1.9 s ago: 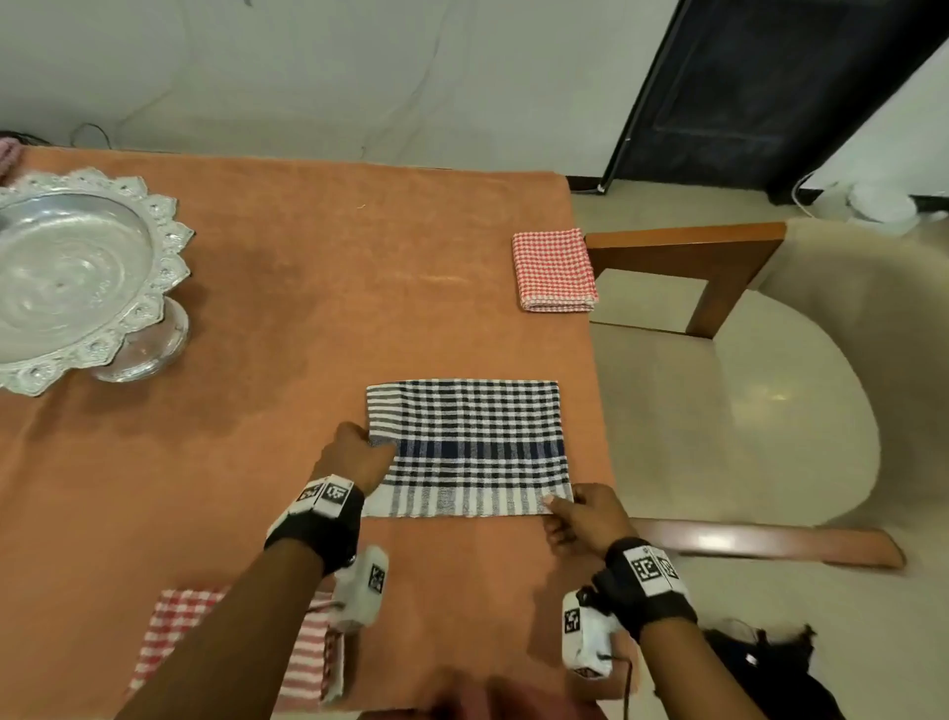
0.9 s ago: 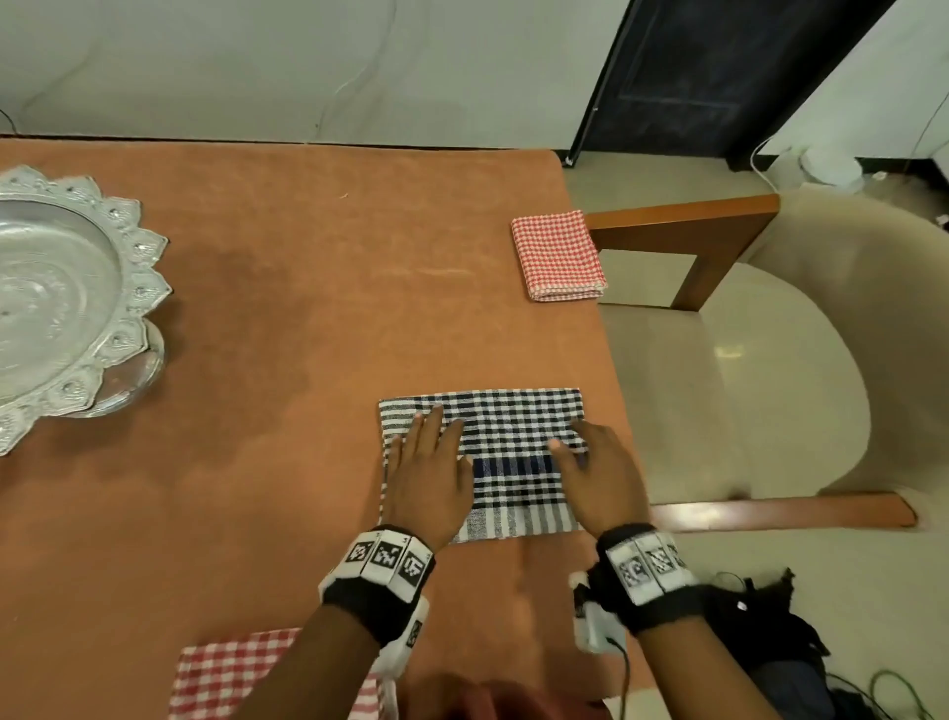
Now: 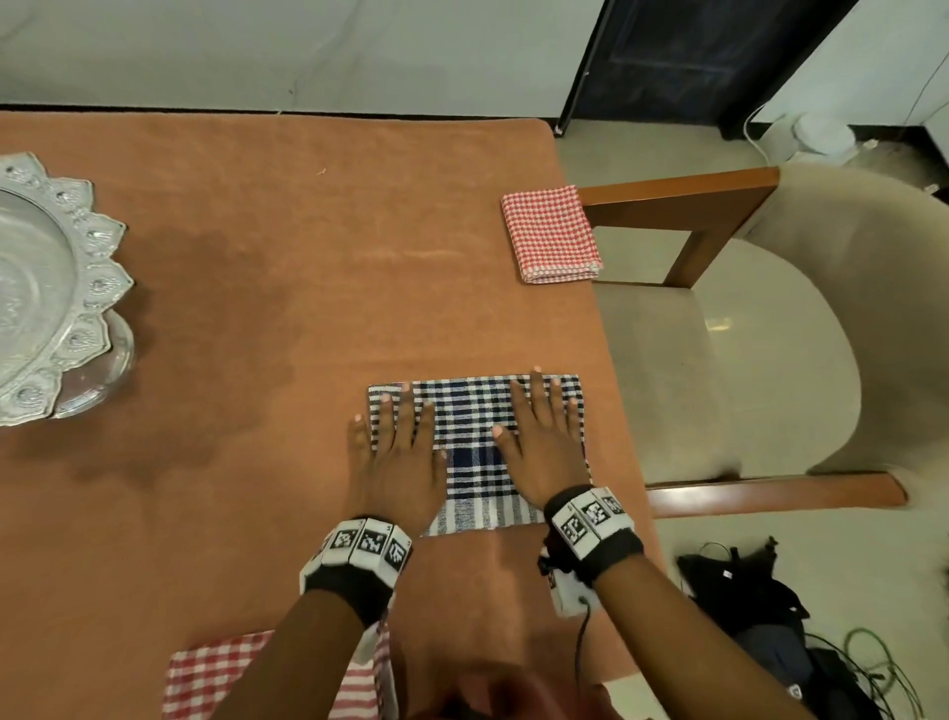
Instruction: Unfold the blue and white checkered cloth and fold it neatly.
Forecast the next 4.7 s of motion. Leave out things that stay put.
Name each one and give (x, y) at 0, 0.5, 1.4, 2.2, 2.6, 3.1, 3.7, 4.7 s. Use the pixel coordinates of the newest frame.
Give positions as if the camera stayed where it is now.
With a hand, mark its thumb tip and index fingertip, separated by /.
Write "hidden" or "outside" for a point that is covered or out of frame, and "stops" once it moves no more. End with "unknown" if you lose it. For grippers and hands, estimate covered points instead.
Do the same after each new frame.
blue and white checkered cloth: (477, 453) (477, 453) (485, 457) (529, 443) (543, 447) (543, 448) (522, 466) (523, 465)
left hand: (441, 443)/(422, 393) (463, 511)/(415, 456) (404, 481)/(396, 466) (518, 515)/(503, 474) (526, 510)/(507, 473) (533, 501)/(504, 508) (466, 439)/(441, 406) (530, 477)/(449, 421)
right hand: (496, 421)/(513, 377) (533, 510)/(552, 458) (485, 512)/(485, 482) (569, 441)/(565, 429) (591, 454)/(589, 461) (578, 402)/(577, 368) (586, 484)/(598, 435) (550, 449)/(558, 402)

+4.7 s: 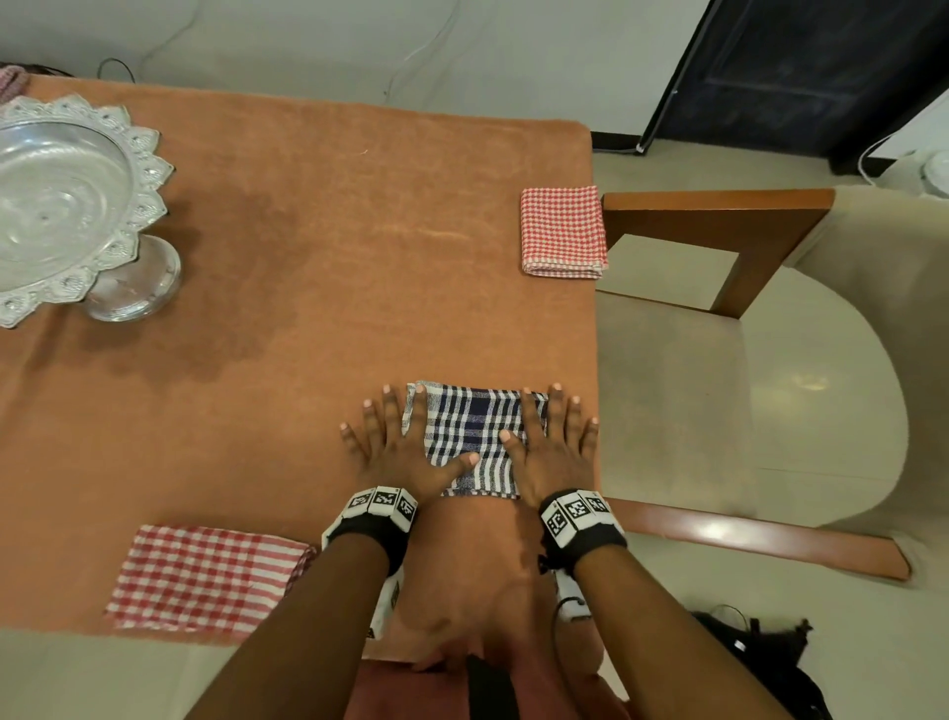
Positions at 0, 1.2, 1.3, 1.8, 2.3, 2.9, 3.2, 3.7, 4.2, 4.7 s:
blue and white checkered cloth: (476, 439) (501, 438) (513, 440) (525, 441) (519, 452) (508, 465) (507, 459) (507, 459) (505, 469) (491, 439)
left hand: (478, 451)/(416, 385) (476, 459)/(475, 417) (497, 473)/(507, 428) (527, 485)/(519, 438) (498, 474)/(461, 444) (472, 443)/(461, 409) (504, 472)/(488, 409) (492, 463)/(454, 405) (471, 454)/(427, 417) (458, 427)/(435, 408)
right hand: (507, 431)/(528, 389) (509, 448)/(497, 432) (524, 415)/(507, 423) (545, 440)/(547, 453) (528, 415)/(534, 371) (531, 460)/(555, 446) (466, 432)/(475, 391) (497, 446)/(509, 405) (530, 446)/(551, 434) (512, 427)/(541, 402)

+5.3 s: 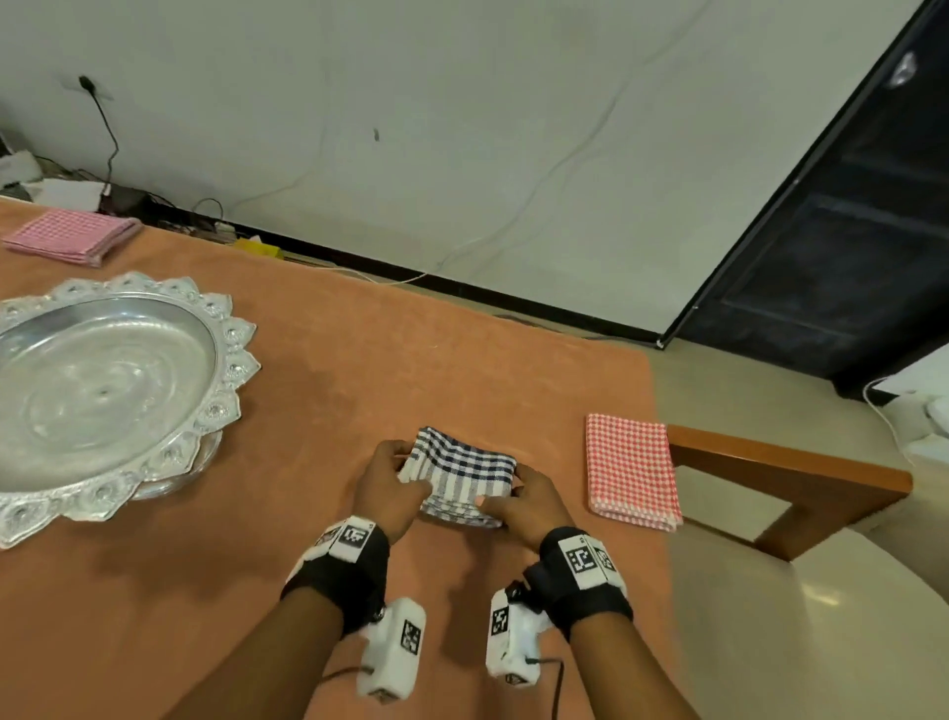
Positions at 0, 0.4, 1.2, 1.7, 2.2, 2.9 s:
blue and white checkered cloth: (460, 477) (429, 326) (434, 313) stops
small red gingham cloth: (632, 469) (632, 469) (632, 469) (625, 465) (630, 483) (627, 590)
left hand: (427, 483)/(416, 448) (407, 331)/(395, 306) (422, 332)/(414, 304) (581, 476)/(570, 452) (607, 495)/(603, 484) (570, 614)/(557, 578)
right hand: (475, 507)/(481, 474) (446, 343)/(463, 332) (466, 358)/(488, 340) (659, 473)/(668, 467) (666, 520)/(659, 515) (657, 639)/(670, 644)

